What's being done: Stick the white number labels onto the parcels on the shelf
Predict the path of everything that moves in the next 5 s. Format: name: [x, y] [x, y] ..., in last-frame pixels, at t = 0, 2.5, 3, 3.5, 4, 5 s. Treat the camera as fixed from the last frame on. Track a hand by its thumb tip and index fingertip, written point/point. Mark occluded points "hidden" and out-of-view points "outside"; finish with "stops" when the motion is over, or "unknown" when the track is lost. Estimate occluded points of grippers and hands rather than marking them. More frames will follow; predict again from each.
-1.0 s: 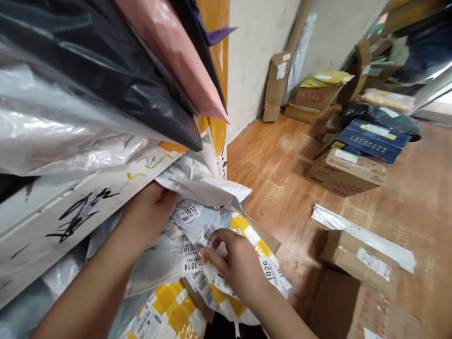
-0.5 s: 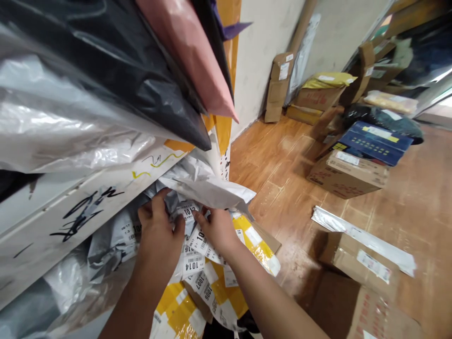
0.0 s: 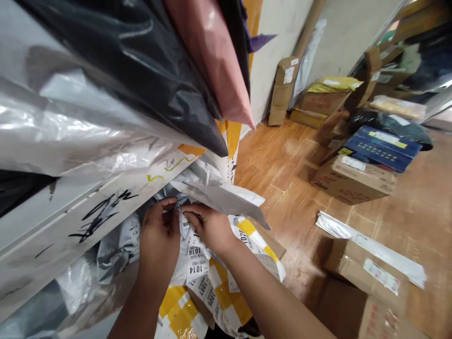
strip of white number labels: [253, 252] hidden [259, 254] stops
white number label 1012: [184, 222] [187, 221] [192, 215] stops
left hand: [179, 210]/[175, 201] [184, 207]/[174, 200] [192, 227]/[174, 218] [189, 227]/[174, 236] [188, 227]/[170, 241] [191, 227]/[175, 242]

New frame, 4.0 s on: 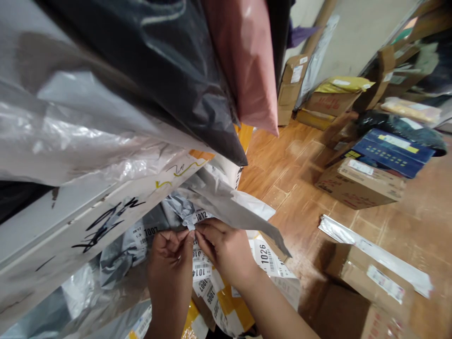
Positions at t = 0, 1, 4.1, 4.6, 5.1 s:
strip of white number labels: [272, 264] [268, 262] [259, 276] hidden hidden
white number label 1012: [197, 218] [198, 218] [191, 216] [183, 225] [175, 225]
left hand: [192, 231]/[174, 245] [195, 230]/[179, 245] [192, 214]/[191, 208] [188, 218]/[191, 219] [182, 218]/[183, 218]
right hand: [197, 232]/[190, 229] [198, 231]/[193, 235] [199, 221]/[195, 216] unknown

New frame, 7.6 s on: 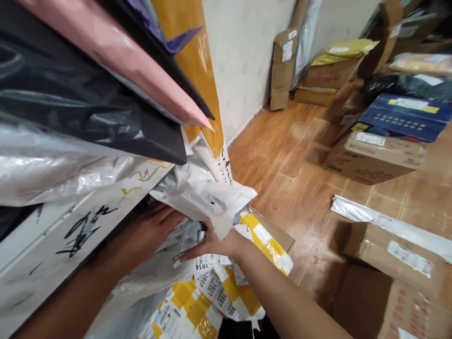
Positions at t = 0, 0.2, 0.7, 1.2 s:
white plastic mailer parcel: [208, 200] [209, 201] [209, 210] [213, 208]
left hand: [158, 224]/[187, 219] [154, 231]/[178, 232] [159, 227]/[167, 225] unknown

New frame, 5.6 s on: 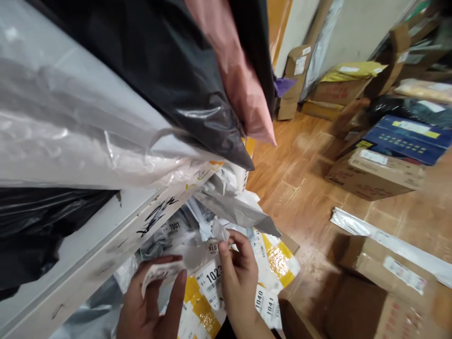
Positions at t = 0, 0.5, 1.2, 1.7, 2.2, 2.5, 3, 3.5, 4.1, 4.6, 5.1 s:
strip of white number labels: [237, 287] [264, 317] [261, 296] outside hidden hidden outside outside [317, 283] [297, 282] [289, 278]
white number label 1013: hidden [171, 227] [171, 233] [178, 258] hidden hidden [291, 314] [291, 291] [280, 218] [266, 228] [254, 222]
white plastic mailer parcel: [233, 209] [233, 209] [233, 209] [233, 209] [233, 209] [233, 209] [233, 209] [233, 209] [216, 219] [203, 227] [196, 225]
right hand: [221, 244]/[220, 240] [211, 295]/[208, 302] [192, 236]/[186, 225] [195, 293]/[182, 281] unknown

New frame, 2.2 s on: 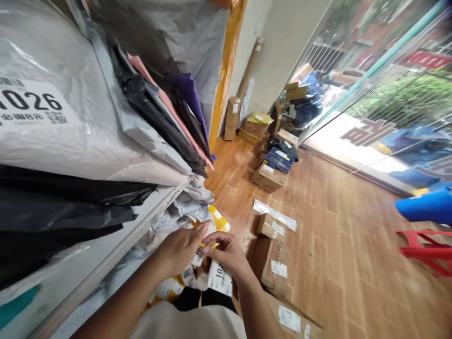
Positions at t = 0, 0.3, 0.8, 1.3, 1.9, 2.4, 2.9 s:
strip of white number labels: [220, 277] [227, 261] [233, 235] [235, 229] [229, 215] [225, 220] [222, 219]
white number label 1013: [200, 249] [211, 235] [219, 217] [220, 215] [219, 197] [214, 204] [209, 202]
white plastic mailer parcel: [194, 200] [194, 200] [194, 200] [194, 200] [189, 206] [179, 214] [174, 214]
left hand: [206, 225]/[212, 223] [213, 212]/[213, 226] [218, 199]/[217, 214] [210, 205]/[209, 219] [180, 218]/[180, 211] [166, 227]/[162, 220] [163, 229]/[158, 223]
right hand: [201, 248]/[203, 241] [216, 231]/[216, 233] [223, 211]/[219, 217] [226, 208]/[224, 214] [224, 194]/[221, 200] [219, 202]/[216, 205] [214, 202]/[211, 203]

